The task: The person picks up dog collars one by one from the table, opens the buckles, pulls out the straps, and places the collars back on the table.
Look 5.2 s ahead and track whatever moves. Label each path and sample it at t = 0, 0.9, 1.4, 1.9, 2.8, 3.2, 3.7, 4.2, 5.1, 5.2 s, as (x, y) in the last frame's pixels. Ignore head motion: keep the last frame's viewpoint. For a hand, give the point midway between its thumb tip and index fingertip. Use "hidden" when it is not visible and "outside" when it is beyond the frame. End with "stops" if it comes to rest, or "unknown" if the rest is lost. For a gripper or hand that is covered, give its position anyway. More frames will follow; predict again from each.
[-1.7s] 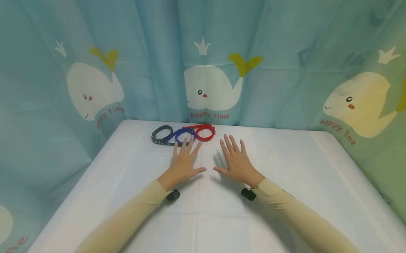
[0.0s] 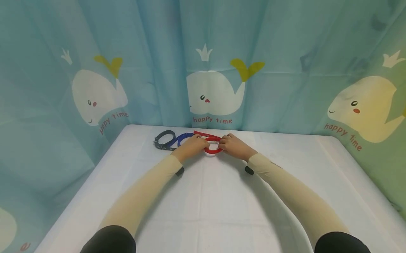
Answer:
red dog collar: (213, 144) (219, 155) (223, 165) (225, 172) (225, 173) (226, 177) (223, 173) stops
left hand: (206, 151) (212, 169) (217, 177) (224, 178) (219, 172) (224, 175) stops
right hand: (220, 151) (232, 159) (232, 166) (231, 173) (235, 175) (232, 178) (235, 175) (232, 174) (226, 182) (227, 183)

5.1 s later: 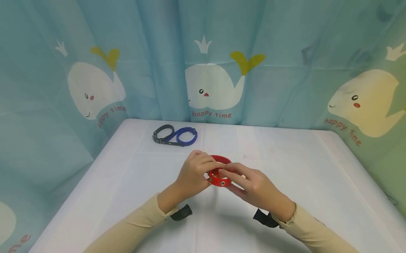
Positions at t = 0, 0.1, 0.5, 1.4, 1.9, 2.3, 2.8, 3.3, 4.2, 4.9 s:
red dog collar: (219, 173) (221, 171) (213, 164) (217, 166) (216, 168) (218, 171) (221, 170) (222, 170) stops
left hand: (222, 171) (222, 170) (213, 161) (219, 169) (217, 169) (219, 169) (223, 171) (222, 169) (219, 169) (221, 171)
right hand: (224, 177) (226, 178) (237, 172) (227, 170) (231, 170) (231, 169) (224, 172) (223, 172) (225, 167) (225, 169)

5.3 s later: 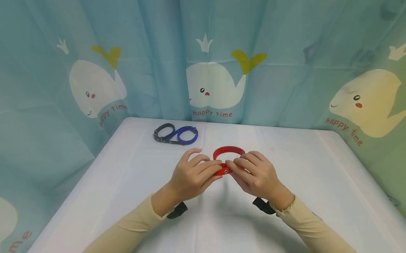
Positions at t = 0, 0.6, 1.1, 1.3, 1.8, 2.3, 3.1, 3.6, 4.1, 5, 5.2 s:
red dog collar: (227, 160) (228, 158) (228, 159) (229, 158) (228, 172) (227, 180) (217, 172) (218, 175) (219, 175) (221, 173) (221, 169)
left hand: (222, 170) (224, 177) (224, 181) (223, 183) (221, 183) (220, 176) (218, 172) (222, 173) (220, 174) (219, 174) (214, 174)
right hand: (227, 167) (229, 167) (230, 166) (230, 165) (232, 174) (234, 176) (228, 171) (222, 172) (225, 176) (225, 172) (230, 169)

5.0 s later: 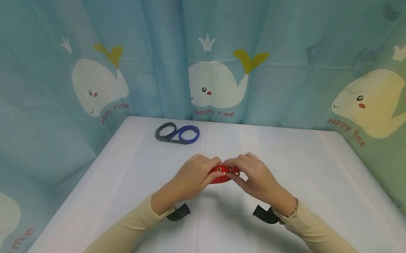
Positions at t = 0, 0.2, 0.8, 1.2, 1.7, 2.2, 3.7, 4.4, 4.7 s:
red dog collar: (223, 173) (223, 169) (223, 176) (222, 172) (223, 175) (227, 176) (223, 163) (217, 173) (218, 173)
left hand: (221, 173) (216, 173) (222, 174) (213, 174) (218, 176) (222, 175) (183, 162) (169, 165) (179, 174)
right hand: (226, 171) (231, 169) (225, 173) (231, 170) (228, 171) (225, 171) (259, 167) (265, 179) (264, 179)

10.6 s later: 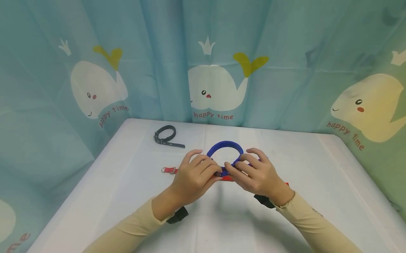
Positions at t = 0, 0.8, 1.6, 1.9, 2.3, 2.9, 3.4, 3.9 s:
blue dog collar: (225, 157) (221, 171) (220, 172) (222, 169) (220, 169) (219, 170) (222, 169) (221, 165)

